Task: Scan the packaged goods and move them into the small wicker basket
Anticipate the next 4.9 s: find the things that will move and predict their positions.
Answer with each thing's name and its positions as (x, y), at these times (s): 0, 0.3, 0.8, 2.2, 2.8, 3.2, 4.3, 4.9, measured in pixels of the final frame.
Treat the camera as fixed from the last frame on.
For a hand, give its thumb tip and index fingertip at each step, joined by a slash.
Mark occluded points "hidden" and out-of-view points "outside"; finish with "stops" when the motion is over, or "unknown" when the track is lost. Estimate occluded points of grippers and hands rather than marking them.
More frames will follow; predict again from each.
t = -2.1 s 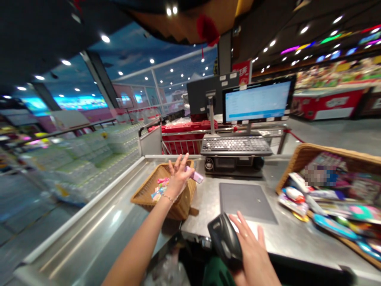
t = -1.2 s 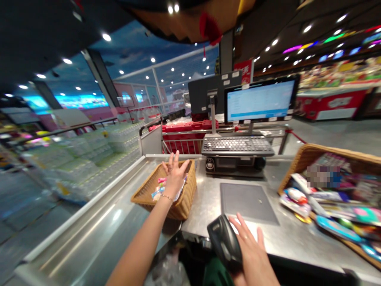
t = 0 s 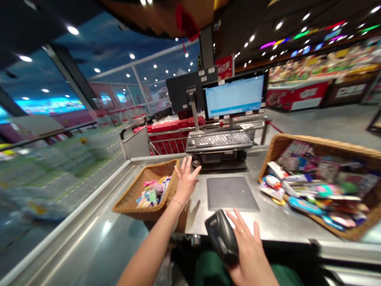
black handheld barcode scanner: (222, 235) (230, 234) (244, 236) (291, 246) (300, 247) (297, 247) (263, 238) (251, 238)
long blue packet: (305, 207) (305, 207) (305, 207) (305, 207) (304, 204) (296, 200) (238, 181) (227, 179)
left hand: (195, 180)/(200, 167) (207, 181)/(213, 168) (225, 185)/(232, 172) (293, 204)/(299, 199) (294, 202)/(296, 201) (286, 198)/(290, 194) (235, 186)/(238, 181) (224, 184)/(227, 179)
right hand: (238, 257)/(222, 226) (248, 258)/(230, 225) (262, 260)/(244, 225) (307, 266)/(293, 231) (316, 267)/(302, 233) (313, 266)/(299, 233) (280, 257)/(263, 225) (265, 256)/(249, 225)

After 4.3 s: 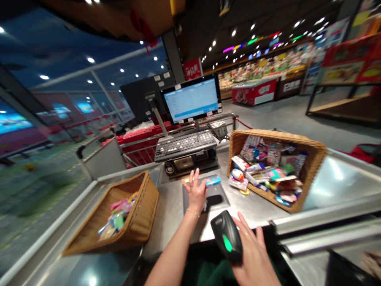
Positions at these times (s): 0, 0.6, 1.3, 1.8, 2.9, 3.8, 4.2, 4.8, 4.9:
black handheld barcode scanner: (227, 236) (216, 240) (202, 242) (193, 244) (173, 249) (176, 250) (179, 247) (192, 240) (194, 239)
long blue packet: (208, 182) (198, 182) (186, 182) (177, 183) (158, 186) (194, 195) stops
left hand: (205, 187)/(207, 182) (194, 189)/(196, 183) (182, 190)/(183, 183) (172, 191)/(173, 184) (146, 197)/(148, 189) (153, 196)/(147, 183) (167, 197)/(162, 185) (184, 195)/(187, 186) (188, 193)/(191, 188)
right hand: (241, 251)/(226, 223) (228, 255)/(214, 227) (214, 259)/(201, 229) (204, 260)/(192, 231) (187, 266)/(172, 234) (189, 269)/(173, 238) (188, 263)/(177, 239) (201, 257)/(189, 230) (204, 255)/(191, 229)

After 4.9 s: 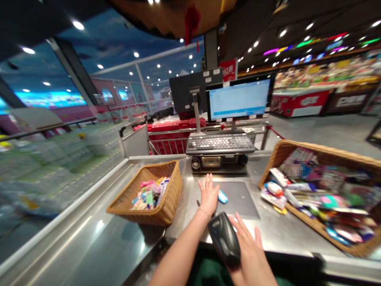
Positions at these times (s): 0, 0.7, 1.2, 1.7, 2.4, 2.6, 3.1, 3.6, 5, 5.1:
black handheld barcode scanner: (224, 238) (227, 237) (215, 240) (228, 240) (241, 243) (245, 245) (262, 247) (276, 249) (284, 256) (283, 256)
long blue packet: (221, 196) (219, 197) (182, 189) (150, 183) stops
flat lilac and white box: (273, 199) (273, 199) (273, 199) (273, 199) (273, 199) (273, 199) (273, 199) (273, 199) (262, 210) (262, 210)
left hand: (215, 192)/(219, 187) (217, 194)/(217, 192) (179, 182)/(173, 166) (201, 187)/(197, 168) (218, 195)/(216, 177) (225, 196)/(222, 177) (248, 203)/(246, 183) (271, 210)/(260, 190) (256, 221)/(258, 198) (255, 220)/(257, 199)
right hand: (236, 259)/(222, 228) (238, 256)/(225, 226) (227, 261)/(213, 227) (238, 259)/(226, 227) (253, 263)/(239, 228) (258, 265)/(244, 230) (273, 263)/(260, 233) (288, 268)/(273, 234) (300, 281)/(283, 241) (299, 282)/(282, 241)

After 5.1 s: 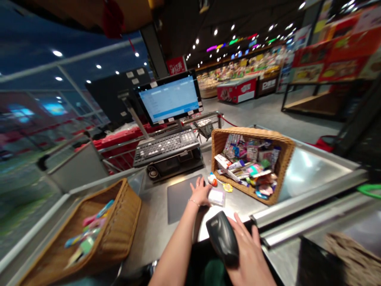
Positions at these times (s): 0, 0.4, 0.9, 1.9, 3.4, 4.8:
black handheld barcode scanner: (223, 238) (220, 238) (210, 242) (192, 253) (159, 271) (145, 283)
flat lilac and white box: (216, 196) (213, 194) (200, 193) (180, 195) (149, 197) hidden
left hand: (211, 209)/(212, 187) (207, 203)/(206, 187) (193, 203)/(192, 189) (173, 209)/(170, 193) (135, 219)/(127, 203) (105, 227)/(74, 225)
right hand: (234, 255)/(222, 224) (229, 255)/(219, 226) (217, 257)/(208, 228) (199, 269)/(190, 240) outside/(159, 268) outside/(144, 279)

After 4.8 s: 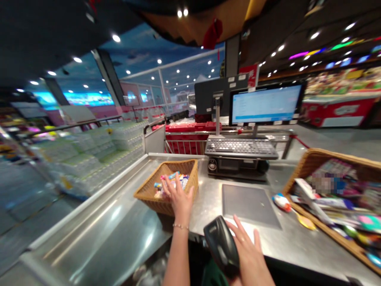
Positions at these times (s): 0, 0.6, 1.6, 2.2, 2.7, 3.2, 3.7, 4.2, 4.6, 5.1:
black handheld barcode scanner: (221, 245) (228, 245) (247, 247) (265, 249) (279, 250) (288, 251) (295, 253) (301, 256) stops
left hand: (190, 186)/(177, 173) (199, 187)/(189, 173) (224, 192)/(216, 175) (240, 194)/(234, 175) (255, 198)/(249, 177) (271, 203)/(267, 181) (284, 208)/(283, 191) (283, 208)/(271, 195) (283, 210)/(274, 201) (291, 213)/(276, 193)
right hand: (231, 266)/(221, 242) (241, 269)/(227, 241) (260, 270)/(244, 235) (278, 272)/(263, 238) (294, 275)/(277, 238) (299, 267)/(286, 238) (305, 266)/(292, 239) (310, 269)/(299, 242) (314, 273)/(300, 244) (315, 275)/(301, 245)

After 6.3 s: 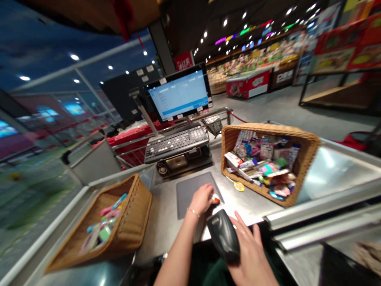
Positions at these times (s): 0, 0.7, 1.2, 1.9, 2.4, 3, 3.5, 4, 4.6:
black handheld barcode scanner: (224, 236) (224, 241) (222, 244) (212, 250) (207, 256) (200, 260) (196, 263) (191, 264) (183, 267)
white and orange candy egg: (214, 199) (214, 203) (214, 205) (191, 198) (184, 199) (175, 201) (169, 200) (161, 199) (150, 200)
right hand: (235, 248)/(224, 223) (231, 256)/(222, 226) (225, 255)/(219, 229) (216, 263)/(209, 234) (211, 269)/(202, 241) (209, 279)/(197, 247) (205, 284)/(196, 259) (196, 280)/(189, 256) (191, 265)/(182, 257)

